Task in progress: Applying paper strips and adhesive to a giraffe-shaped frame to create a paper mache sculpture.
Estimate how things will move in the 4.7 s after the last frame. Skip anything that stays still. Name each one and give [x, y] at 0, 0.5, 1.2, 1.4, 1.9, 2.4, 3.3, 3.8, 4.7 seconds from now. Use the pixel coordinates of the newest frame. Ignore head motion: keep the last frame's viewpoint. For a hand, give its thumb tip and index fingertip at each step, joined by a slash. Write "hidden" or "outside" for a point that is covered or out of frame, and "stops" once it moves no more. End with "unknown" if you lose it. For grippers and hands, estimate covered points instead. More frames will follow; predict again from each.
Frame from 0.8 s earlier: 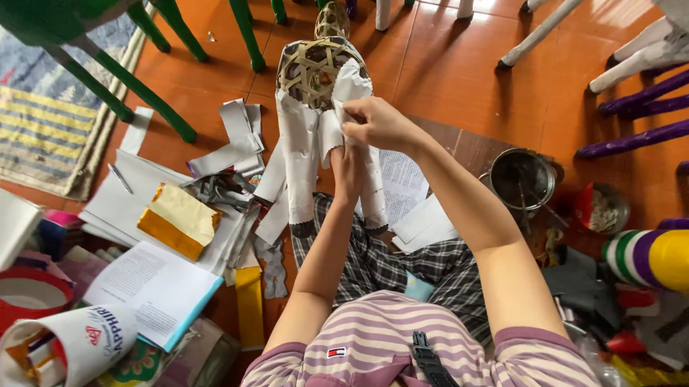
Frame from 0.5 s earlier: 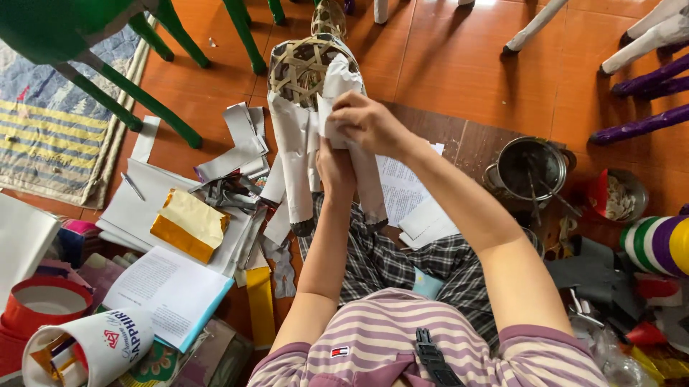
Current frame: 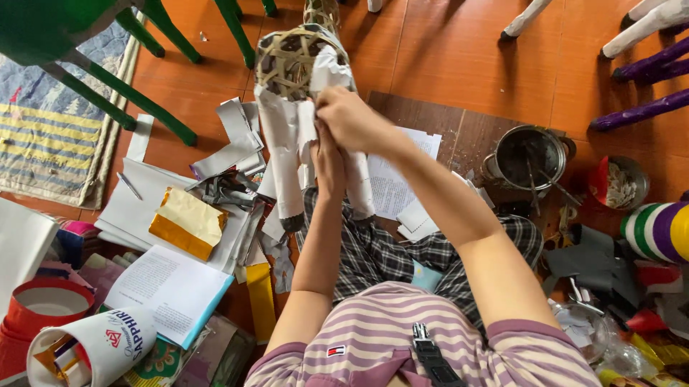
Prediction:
bamboo giraffe frame with paper-covered legs: [304, 101] [299, 104] [299, 102] [298, 103] [304, 106] [310, 104] [329, 94] stops
wide white paper piece: [317, 114] [345, 86] [329, 98] [333, 106] [328, 92] [339, 99] stops
white paper strip: hidden hidden hidden hidden hidden hidden [475, 190] [496, 191] [593, 230]
left hand: [323, 101]/[341, 116] [355, 111]/[321, 95] [359, 131]/[352, 109] [358, 147]/[317, 114] [377, 177]/[332, 144] [343, 193]/[337, 170] [419, 209]/[411, 206] [424, 224]/[412, 204] [408, 206]/[408, 205]
right hand: [325, 120]/[327, 120] [333, 109]/[350, 81] [339, 88]/[340, 90] [358, 80]/[352, 73] [318, 107]/[339, 45] [367, 89]/[385, 61] [462, 198]/[460, 195] [516, 209]/[520, 197] [577, 191]/[572, 192]

